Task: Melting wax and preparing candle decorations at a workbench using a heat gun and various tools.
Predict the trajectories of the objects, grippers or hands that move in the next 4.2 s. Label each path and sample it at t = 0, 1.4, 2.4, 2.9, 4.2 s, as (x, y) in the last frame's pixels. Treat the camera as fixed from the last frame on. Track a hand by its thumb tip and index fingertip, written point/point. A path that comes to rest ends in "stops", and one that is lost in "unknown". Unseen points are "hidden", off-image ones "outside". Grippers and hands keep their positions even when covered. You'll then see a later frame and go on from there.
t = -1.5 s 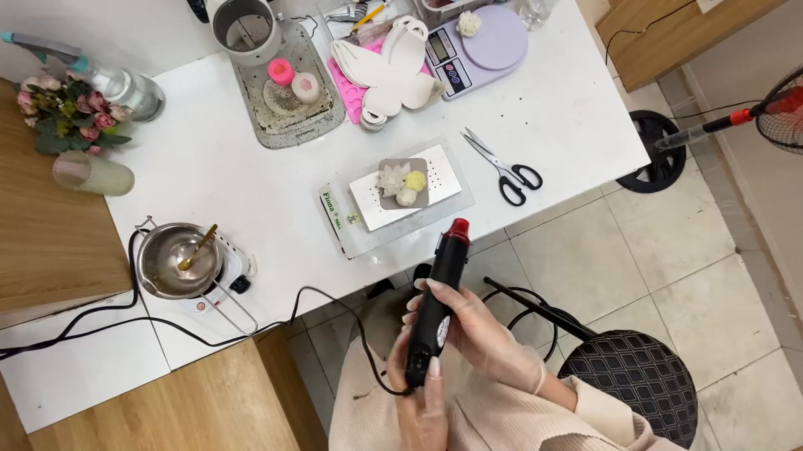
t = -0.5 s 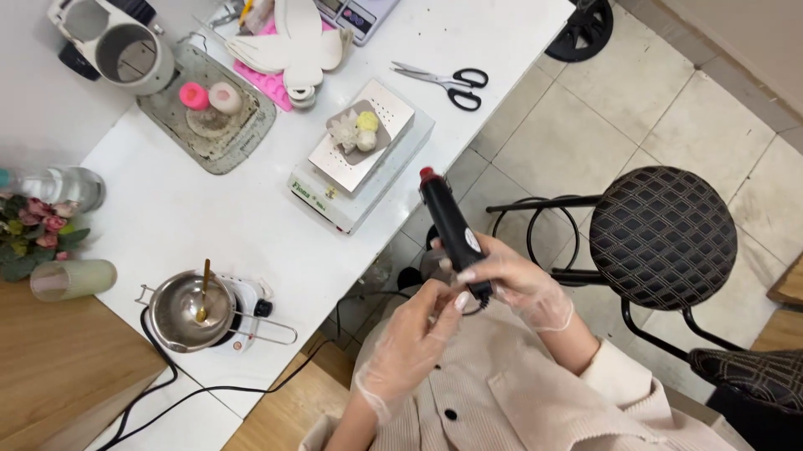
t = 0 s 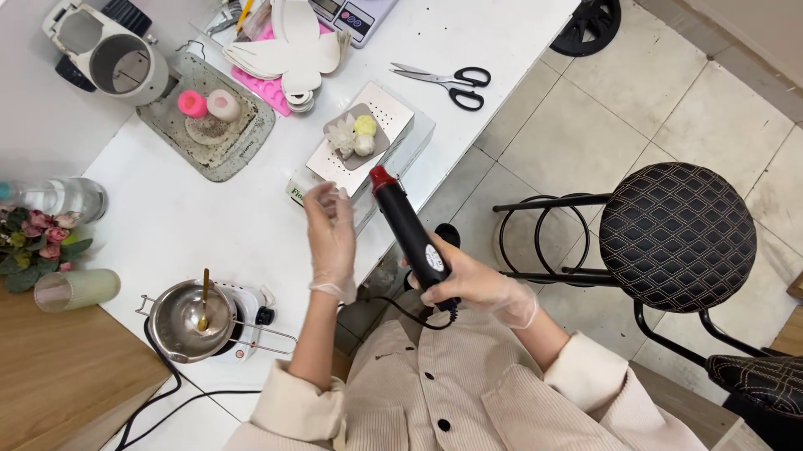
black heat gun with red nozzle: (412, 236) (403, 223) (387, 225) (409, 239) (474, 163)
gray square candle with wax flowers: (355, 137) (355, 137) (355, 137) (355, 137) (377, 119)
left hand: (346, 191)/(335, 186) (399, 218)/(398, 221) (384, 219)/(382, 223) (405, 228)/(404, 246) (394, 152)/(335, 148)
right hand: (427, 301)/(401, 238) (420, 296)/(401, 219) (397, 295)/(383, 216) (434, 318)/(413, 236) (526, 210)/(466, 162)

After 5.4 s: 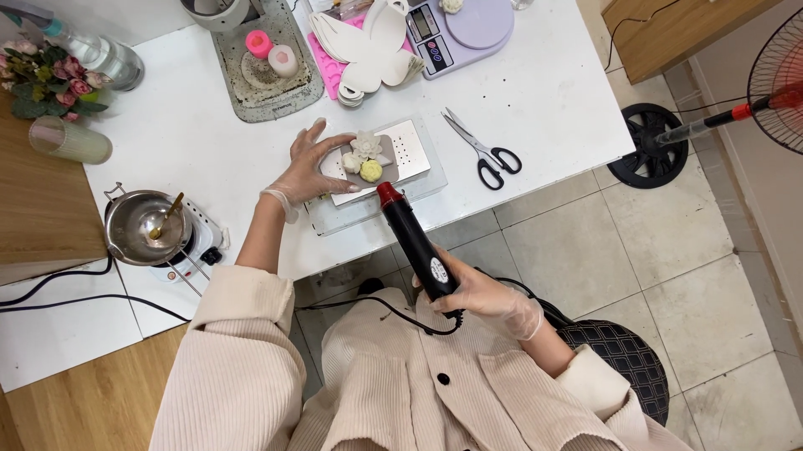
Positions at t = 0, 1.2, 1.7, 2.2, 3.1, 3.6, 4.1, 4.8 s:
black heat gun with red nozzle: (418, 247) (417, 244) (420, 241) (424, 240) (418, 251) (408, 265) (415, 276) (415, 263)
left hand: (357, 200)/(353, 140) (366, 198)/(349, 143) (356, 195)/(348, 141) (360, 201)/(349, 142) (356, 200)/(355, 142) (378, 208)/(345, 134) (401, 194)/(328, 158) (370, 214)/(349, 156)
right hand: (437, 307)/(417, 243) (429, 306)/(417, 238) (433, 303)/(419, 237) (438, 302)/(421, 235) (429, 319)/(415, 250) (411, 337)/(403, 264) (410, 351)/(406, 283) (428, 330)/(409, 266)

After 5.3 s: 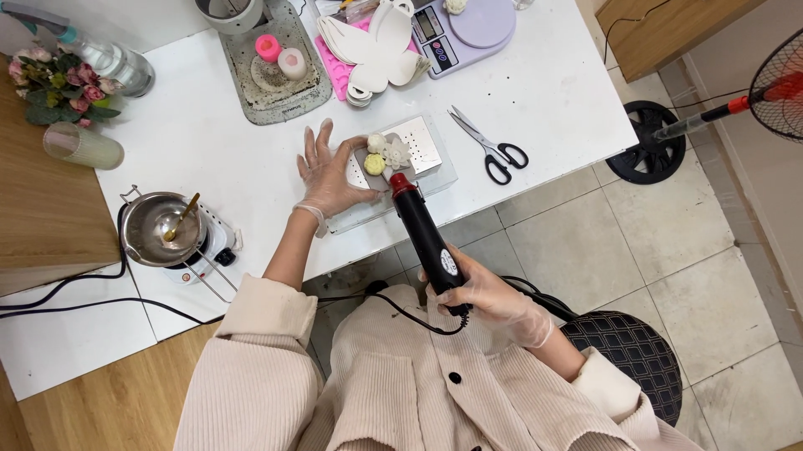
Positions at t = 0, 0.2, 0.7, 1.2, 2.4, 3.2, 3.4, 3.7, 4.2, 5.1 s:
black heat gun with red nozzle: (429, 242) (426, 242) (423, 241) (420, 244) (384, 268) (44, 418) (46, 446) hidden hidden (118, 394)
left hand: (382, 204)/(368, 144) (384, 203)/(369, 145) (385, 205)/(369, 144) (387, 205)/(370, 144) (359, 203)/(321, 161) (119, 382)/(139, 373) (101, 402)/(91, 404) unknown
right hand: (442, 300)/(421, 242) (440, 301)/(418, 241) (435, 301)/(416, 238) (432, 310)/(414, 244) (405, 332)/(386, 277) outside/(124, 375) (222, 420)/(203, 367) (305, 345)/(300, 299) (411, 191)/(428, 143) (419, 172)/(415, 134)

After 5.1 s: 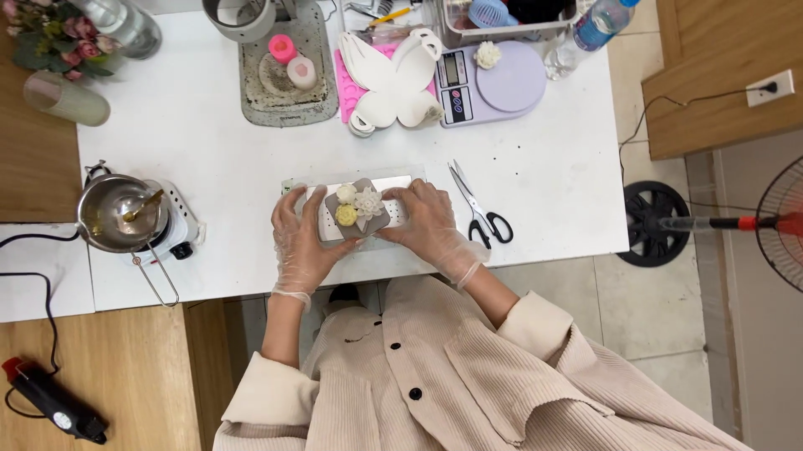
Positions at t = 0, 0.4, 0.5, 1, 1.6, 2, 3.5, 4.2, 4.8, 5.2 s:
yellow-handled sculpting tool: (391, 16) (391, 16) (391, 16) (389, 17) outside (535, 165) (448, 192) (460, 214) (438, 238) (425, 242)
left hand: (358, 246)/(321, 191) (342, 259)/(292, 201) (337, 267)/(282, 215) (311, 330)/(293, 317) (346, 287)/(308, 268) (392, 292)/(384, 271) (400, 236)/(401, 227) (402, 241)/(403, 232) (379, 270)/(384, 259) (370, 277)/(376, 265)
right hand: (381, 235)/(386, 197) (414, 162)/(407, 134) (421, 105)/(417, 84) outside outside (521, 185)/(504, 165) (423, 204)/(423, 204) (430, 215)/(431, 217) (407, 229)/(410, 233) (390, 237)/(393, 239)

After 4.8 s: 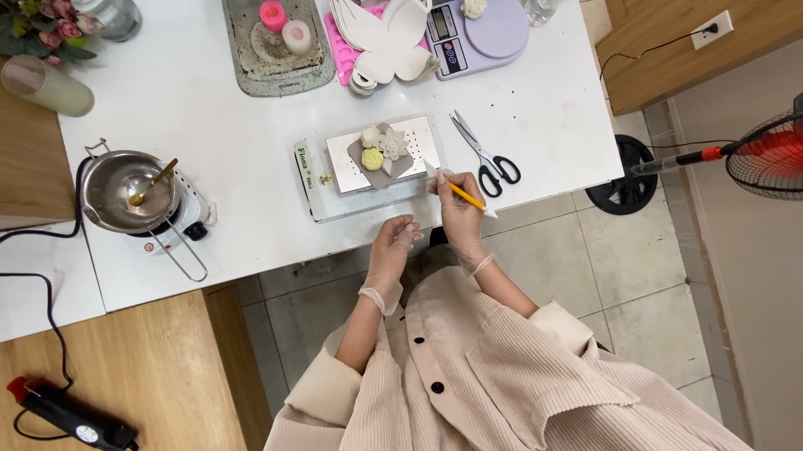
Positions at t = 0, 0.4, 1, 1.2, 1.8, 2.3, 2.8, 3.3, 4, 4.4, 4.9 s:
yellow-handled sculpting tool: (462, 193) (446, 200) (432, 212) (385, 202) (219, 169) (174, 196) (137, 221) (133, 246) (201, 210) (285, 234) (426, 172)
steel melting pot with wire handle: (129, 192) (129, 192) (129, 192) (129, 192) (129, 192) (134, 198) (139, 198) (142, 198) (148, 199) (146, 195) (125, 195)
left hand: (409, 229)/(412, 219) (400, 238)/(403, 227) (365, 270)/(370, 259) (279, 289)/(265, 277) (165, 246)/(202, 235) (174, 253)/(205, 253) (170, 253)/(203, 257) (167, 255)/(200, 258) (172, 255)/(205, 255) (166, 252)/(186, 250) (169, 227)/(120, 228)
right hand: (442, 178)/(444, 182) (425, 187)/(428, 190) (416, 203)/(410, 207) (366, 202)/(362, 205) (192, 168)/(192, 176) (155, 194)/(169, 200) (119, 220)/(125, 217) (131, 249)/(110, 240) (178, 207)/(190, 214) (251, 229)/(256, 227) (382, 191)/(429, 136)

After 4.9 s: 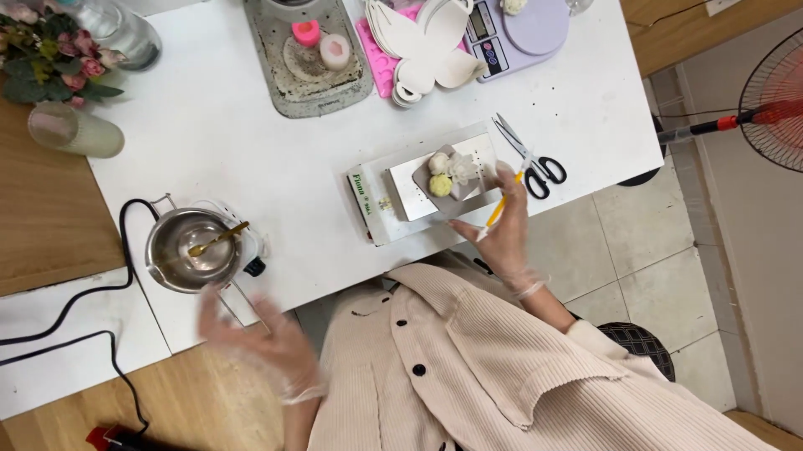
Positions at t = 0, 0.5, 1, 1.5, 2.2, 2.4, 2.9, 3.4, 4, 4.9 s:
gray square candle with wax flowers: (448, 179) (468, 175) (473, 172) (469, 165) stops
yellow-handled sculpting tool: (501, 204) (520, 183) (527, 182) (530, 232) (471, 247) (464, 243) (442, 242) (439, 227) (436, 232) (455, 222)
left hand: (261, 290)/(216, 298) (428, 206)/(425, 183) (437, 195)/(441, 177) (398, 203)/(392, 177) (407, 233)/(386, 190) (409, 235)/(388, 193) (414, 233)/(390, 187) stops
right hand: (451, 222)/(505, 169) (464, 211)/(521, 150) (471, 208)/(531, 147) (519, 218)/(509, 215) (458, 227)/(459, 224) (452, 222)/(455, 223) (428, 225)/(430, 222) (432, 207)/(436, 209) (426, 214)/(430, 215) (441, 198)/(436, 206)

